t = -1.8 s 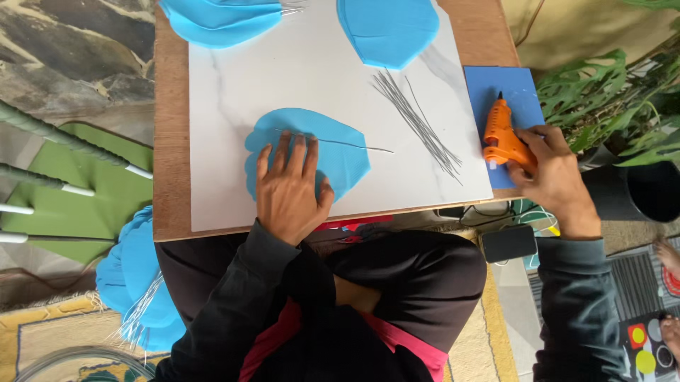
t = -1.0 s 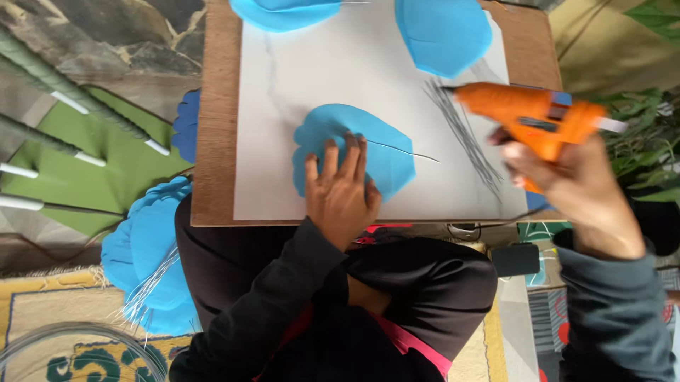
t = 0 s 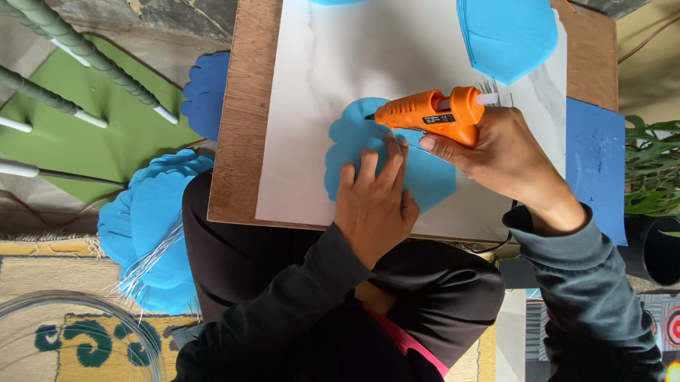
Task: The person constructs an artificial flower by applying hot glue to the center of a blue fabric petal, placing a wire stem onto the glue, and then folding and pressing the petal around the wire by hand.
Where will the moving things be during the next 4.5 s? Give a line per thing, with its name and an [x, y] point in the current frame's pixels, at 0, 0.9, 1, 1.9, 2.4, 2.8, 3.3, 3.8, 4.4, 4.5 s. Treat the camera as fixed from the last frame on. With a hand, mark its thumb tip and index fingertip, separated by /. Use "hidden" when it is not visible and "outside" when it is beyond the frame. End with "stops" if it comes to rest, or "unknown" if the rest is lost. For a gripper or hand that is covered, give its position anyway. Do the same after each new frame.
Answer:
orange hot glue gun: [438, 115] [433, 115] [433, 114] [433, 116] [434, 115] [435, 115] [435, 117] [440, 121] [447, 125] [447, 125]
right hand: [427, 140]/[467, 153] [424, 141]/[475, 151] [422, 139]/[477, 151] [424, 143]/[474, 154] [426, 143]/[469, 155] [425, 142]/[473, 152] [427, 145]/[475, 155] [431, 147]/[479, 157] [439, 155]/[482, 162] [441, 155]/[483, 162]

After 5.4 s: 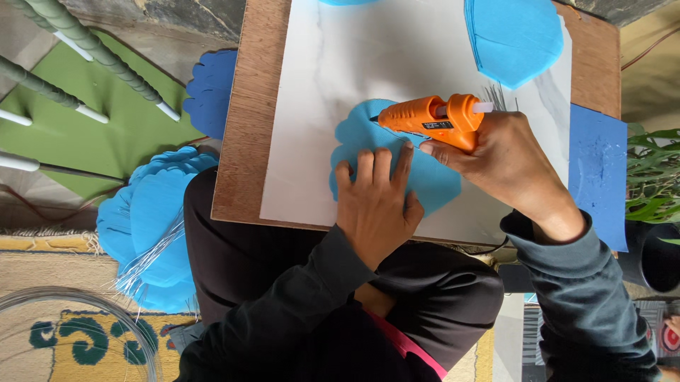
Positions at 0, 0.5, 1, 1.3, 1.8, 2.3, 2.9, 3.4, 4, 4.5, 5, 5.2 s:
orange hot glue gun: [437, 119] [437, 119] [441, 122] [444, 125] [450, 128] [453, 128] [438, 119] [436, 117] [441, 121] [451, 127] [456, 129] [458, 131]
right hand: [430, 148]/[466, 155] [432, 146]/[481, 153] [435, 151]/[483, 155] [436, 153]/[479, 159] [441, 158]/[483, 163] [442, 158]/[479, 164] [429, 147]/[470, 154] [428, 145]/[474, 152] [431, 149]/[480, 157] [440, 154]/[472, 155] [446, 157]/[477, 162] [447, 158]/[477, 161]

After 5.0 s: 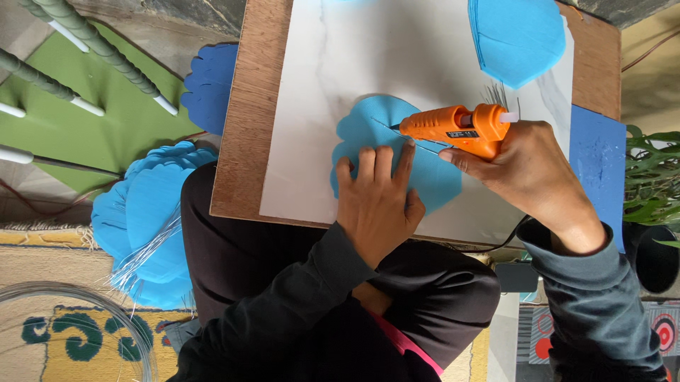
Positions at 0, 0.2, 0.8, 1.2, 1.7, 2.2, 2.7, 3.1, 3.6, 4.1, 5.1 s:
orange hot glue gun: [460, 127] [461, 129] [442, 118] [443, 118] [451, 122] [459, 126] [482, 129] [626, 196] [590, 187] [591, 194] [591, 194]
left hand: [411, 194]/[408, 142] [412, 194]/[407, 142] [411, 194]/[407, 142] [411, 193]/[406, 142] [412, 193]/[407, 141] [412, 193]/[408, 141] [414, 196]/[411, 142] [418, 194]/[424, 148] [422, 194]/[424, 146] [417, 197]/[418, 147] [409, 194]/[411, 145]
right hand: [449, 155]/[480, 160] [449, 156]/[479, 160] [433, 144]/[476, 151] [434, 144]/[471, 149] [441, 148]/[484, 155] [448, 153]/[490, 160] [474, 159]/[473, 132] [632, 216]/[655, 199] [586, 219]/[615, 183] [501, 167]/[496, 144] [404, 139]/[405, 118]

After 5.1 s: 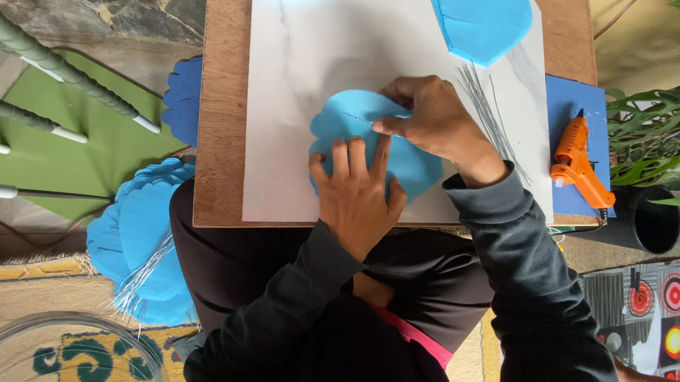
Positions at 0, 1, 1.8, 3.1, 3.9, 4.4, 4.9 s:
blue fabric petal with wire stem: [375, 145] [368, 157] [361, 166] [367, 159] [366, 161] [362, 161] [360, 165]
left hand: [391, 180]/[386, 132] [392, 181]/[380, 148] [340, 182]/[344, 145] [340, 175]/[345, 139] [340, 178]/[346, 138] [339, 176]/[347, 136] [320, 169]/[351, 131]
right hand: [379, 126]/[378, 105] [364, 126]/[351, 117] [368, 155]/[350, 128] [367, 169]/[360, 120] [362, 171]/[355, 114] [362, 171]/[358, 117] [364, 166]/[361, 123]

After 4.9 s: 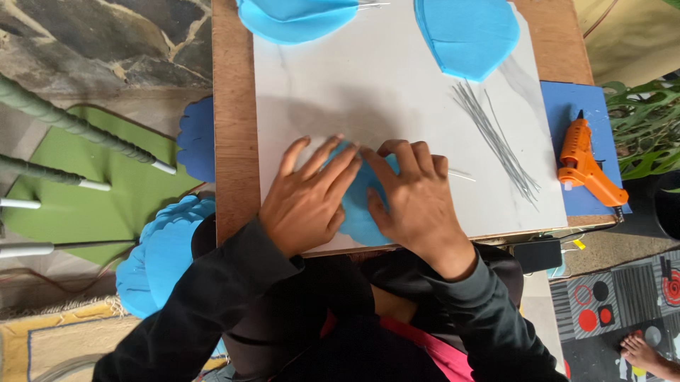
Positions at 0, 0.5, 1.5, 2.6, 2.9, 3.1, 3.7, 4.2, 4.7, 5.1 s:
blue fabric petal with wire stem: [369, 191] [369, 188] [366, 193] [379, 189] [378, 190] [381, 190] [384, 188] [389, 183] [393, 187] [378, 197]
left hand: [332, 201]/[357, 163] [336, 199]/[354, 162] [337, 202]/[352, 171] [341, 208]/[347, 185] [340, 210]/[350, 173] [339, 211]/[349, 173] [341, 206]/[342, 169] [348, 163]/[319, 110] [356, 171]/[322, 113] [340, 193]/[352, 169]
right hand: [373, 193]/[366, 154] [371, 190]/[360, 149] [367, 193]/[358, 154] [368, 132]/[377, 145] [370, 135]/[370, 145] [371, 137]/[371, 143] [382, 134]/[377, 136] [396, 134]/[391, 140] [392, 141]/[382, 135] [378, 182]/[374, 165]

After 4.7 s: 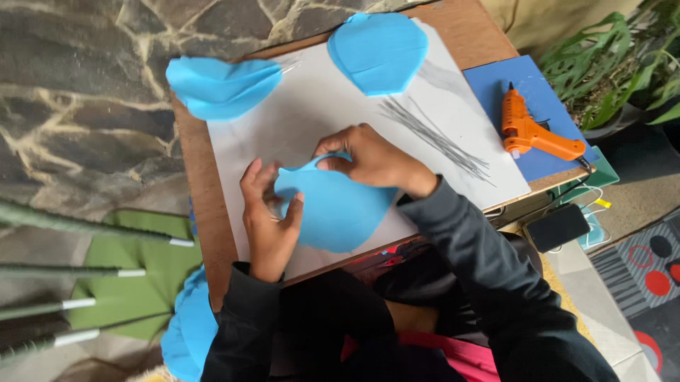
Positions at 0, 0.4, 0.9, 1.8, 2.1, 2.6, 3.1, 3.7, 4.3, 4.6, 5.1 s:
blue fabric petal with wire stem: [335, 202] [329, 214] [320, 205] [336, 201] [355, 199] [349, 196] [349, 197] [344, 207] [338, 210] [324, 204] [325, 199]
left hand: [301, 198]/[256, 161] [298, 220]/[299, 197] [286, 215]/[294, 184] [301, 211]/[306, 183] [318, 204]/[319, 198] [306, 212]/[309, 183] [305, 203]/[307, 187] [307, 206]/[312, 181] [304, 216]/[306, 185] [294, 211]/[300, 185] [296, 213]/[290, 184]
right hand: [318, 165]/[310, 162] [327, 201]/[317, 188] [325, 195]/[305, 182] [320, 206]/[319, 183] [320, 203]/[322, 198] [322, 206]/[329, 197] [323, 204]/[326, 198] [521, 143]/[511, 144] [365, 183]/[360, 177] [326, 207]/[304, 186] [309, 209]/[295, 178]

